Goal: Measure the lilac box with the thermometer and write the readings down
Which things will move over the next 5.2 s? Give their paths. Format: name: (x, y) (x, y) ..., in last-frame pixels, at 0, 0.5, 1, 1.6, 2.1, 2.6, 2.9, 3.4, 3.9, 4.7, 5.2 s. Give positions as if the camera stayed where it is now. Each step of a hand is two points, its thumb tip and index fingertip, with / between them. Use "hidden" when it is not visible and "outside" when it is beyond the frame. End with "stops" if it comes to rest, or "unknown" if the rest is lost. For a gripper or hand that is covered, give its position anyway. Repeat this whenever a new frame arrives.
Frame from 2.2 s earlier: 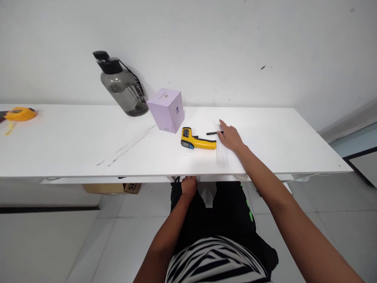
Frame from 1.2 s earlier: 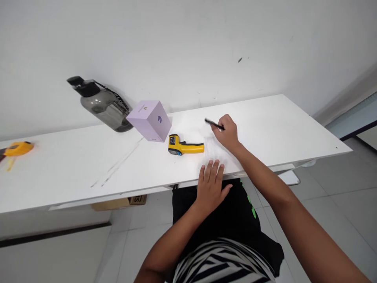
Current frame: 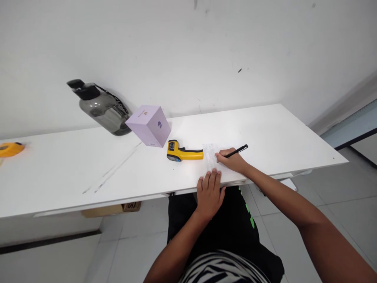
black pen: (234, 153) (234, 152) (234, 153) (235, 152) (236, 151) (236, 150) (236, 151) (236, 150) (237, 150) (205, 127) (207, 127)
left hand: (224, 186)/(220, 172) (224, 186)/(220, 171) (224, 186)/(220, 172) (223, 186)/(221, 171) (216, 199)/(215, 189) (191, 193)/(190, 190) (191, 193)/(191, 190) unknown
right hand: (216, 155)/(221, 163) (216, 155)/(221, 163) (216, 154)/(222, 163) (217, 154)/(223, 163) (218, 152)/(220, 161) (218, 152)/(221, 161) (217, 152)/(220, 161) (217, 152)/(220, 161) (219, 147)/(218, 157) (208, 134)/(208, 132) (180, 158)/(179, 148)

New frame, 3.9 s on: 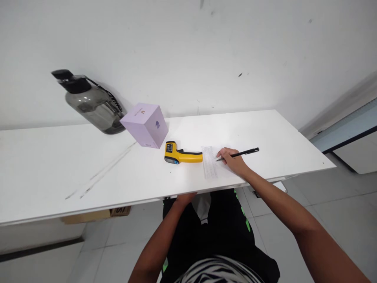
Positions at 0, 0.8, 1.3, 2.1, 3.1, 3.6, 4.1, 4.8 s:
black pen: (239, 154) (205, 129) stops
yellow infrared thermometer: (180, 155) (180, 155) (175, 150) (185, 139) (184, 139) (184, 138) (175, 146) (183, 148)
lilac box: (145, 125) (148, 122) (151, 125) (168, 129) (167, 129) (149, 122) (146, 121) (144, 120)
right hand: (220, 150)/(218, 160) (207, 136)/(207, 134) (179, 160)/(178, 149) (180, 150)/(183, 147) (180, 152)/(183, 147) (183, 148)/(187, 134) (179, 154)/(177, 143) (213, 132)/(214, 125)

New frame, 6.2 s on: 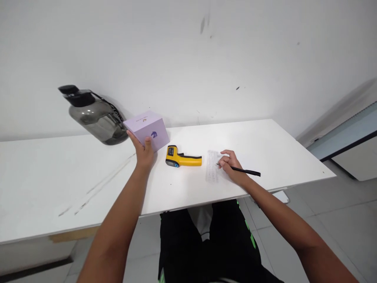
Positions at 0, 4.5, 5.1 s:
black pen: (240, 170) (197, 142) (197, 142)
left hand: (151, 137)/(129, 129) (147, 138)/(142, 137) (146, 137)/(141, 137)
right hand: (220, 161)/(217, 159) (181, 164)/(184, 153) (184, 166)/(184, 147)

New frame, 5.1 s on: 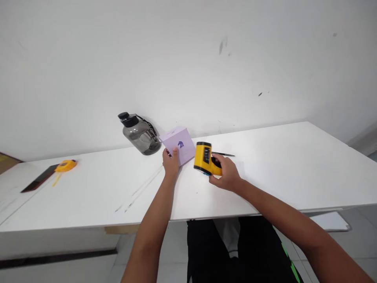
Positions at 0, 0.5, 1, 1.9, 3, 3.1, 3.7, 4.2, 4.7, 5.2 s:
yellow infrared thermometer: (207, 161) (207, 165) (209, 164) (226, 151) stops
lilac box: (178, 145) (187, 148) (196, 150) (180, 145) stops
right hand: (209, 174)/(209, 155) (202, 177)/(205, 171) (203, 175)/(206, 169) (218, 159)/(223, 150) (217, 162)/(224, 150) stops

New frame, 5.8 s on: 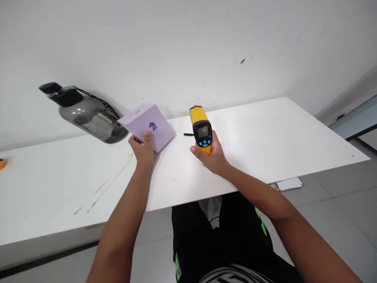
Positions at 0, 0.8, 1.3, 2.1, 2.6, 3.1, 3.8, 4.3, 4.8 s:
black pen: (190, 134) (190, 134) (190, 134) (190, 134) (197, 134) (250, 142) (247, 158) stops
yellow infrared thermometer: (203, 133) (202, 133) (201, 133) (182, 157) stops
left hand: (147, 132)/(138, 135) (147, 132)/(139, 135) (147, 131)/(139, 135) (152, 133)/(140, 133) (154, 133)/(141, 131) (158, 135)/(140, 132) stops
right hand: (190, 147)/(198, 133) (190, 148)/(198, 133) (190, 149)/(197, 133) (188, 167)/(185, 151) (208, 135)/(208, 134) (227, 134)/(229, 141) (225, 158)/(236, 166) stops

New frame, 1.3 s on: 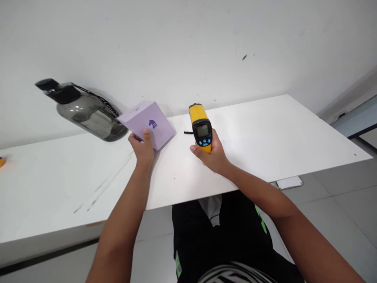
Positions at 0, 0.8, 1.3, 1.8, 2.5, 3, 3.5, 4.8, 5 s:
black pen: (190, 133) (190, 133) (197, 132) (252, 140) (249, 157) (249, 158) (249, 158) (247, 145) (238, 141)
yellow infrared thermometer: (202, 131) (182, 156) stops
left hand: (146, 129)/(138, 133) (152, 131)/(139, 131) (154, 131)/(140, 129) (158, 133)/(139, 130) stops
right hand: (191, 147)/(198, 131) (188, 166)/(185, 149) (208, 134)/(208, 133) (228, 132)/(230, 139) (226, 156)/(237, 164) (227, 156)/(237, 165) (226, 156)/(235, 166) (227, 149)/(231, 158) (222, 148)/(228, 156)

